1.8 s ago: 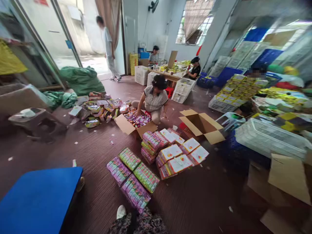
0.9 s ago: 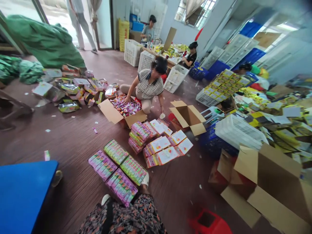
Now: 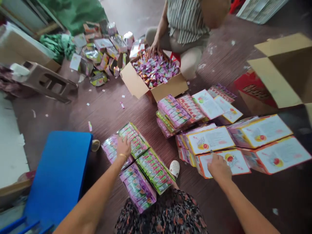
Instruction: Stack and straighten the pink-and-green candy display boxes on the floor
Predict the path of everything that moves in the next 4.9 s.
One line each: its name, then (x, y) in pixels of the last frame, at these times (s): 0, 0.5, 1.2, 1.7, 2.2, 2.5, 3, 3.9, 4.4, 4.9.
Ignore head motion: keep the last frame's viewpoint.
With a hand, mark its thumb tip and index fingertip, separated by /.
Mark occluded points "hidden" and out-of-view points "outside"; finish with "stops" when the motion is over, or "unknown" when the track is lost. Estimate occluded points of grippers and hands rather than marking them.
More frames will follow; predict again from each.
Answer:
small white utility knife: (213, 153) (218, 159) (141, 129) (144, 138) (139, 131) (155, 141) (154, 147) (148, 132) (154, 139) (157, 149)
left hand: (129, 141)/(127, 135) (132, 130)/(127, 124) (132, 133)/(128, 127) (133, 134)/(129, 127) (133, 131)/(127, 126) (134, 132)/(128, 126) (135, 132)/(129, 126) stops
right hand: (211, 161)/(213, 155) (212, 159)/(212, 159) (141, 128)/(141, 132) (146, 141)/(146, 143) (140, 132)/(140, 134) (154, 138)/(154, 142) (155, 146)/(156, 149) (148, 133)/(148, 135) (153, 139)/(154, 141) (157, 146)/(157, 148)

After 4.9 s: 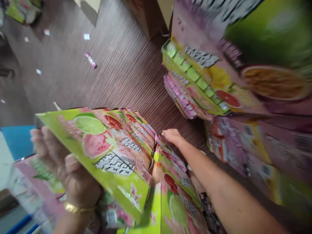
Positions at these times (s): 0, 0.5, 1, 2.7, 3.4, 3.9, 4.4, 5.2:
small white utility knife: (162, 135) (208, 190) (176, 188) (211, 186) (174, 138) (190, 146) (183, 157) hidden
right hand: (163, 132)/(164, 134) (211, 190)/(207, 192) (183, 200)/(180, 190) (216, 187)/(211, 188) (177, 141)/(175, 143) (189, 147)/(188, 148) (185, 156)/(185, 158) unknown

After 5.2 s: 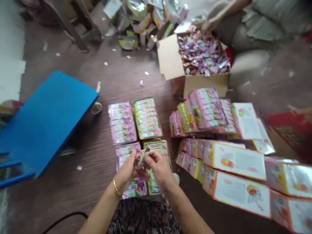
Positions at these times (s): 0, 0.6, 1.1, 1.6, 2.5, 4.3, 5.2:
small white utility knife: (143, 158) (104, 140) (109, 122) (115, 157) (123, 125) (127, 146) (116, 166)
left hand: (137, 148)/(142, 158) (102, 142)/(102, 144) (108, 123)/(111, 124) (112, 154)/(116, 157) (122, 128)/(125, 130) (125, 145)/(127, 148) (113, 168)/(119, 170)
right hand: (146, 157)/(145, 158) (112, 124)/(113, 115) (114, 124)/(116, 116) (114, 125)/(116, 116) (114, 126)/(114, 116) (113, 128)/(111, 118) (125, 169)/(124, 159)

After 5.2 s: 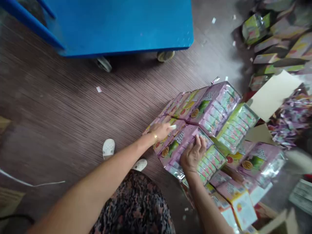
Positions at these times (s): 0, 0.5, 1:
small white utility knife: (173, 127) (155, 156) (151, 151)
left hand: (173, 128)/(167, 132) (158, 152)/(152, 153) (151, 147)/(148, 149)

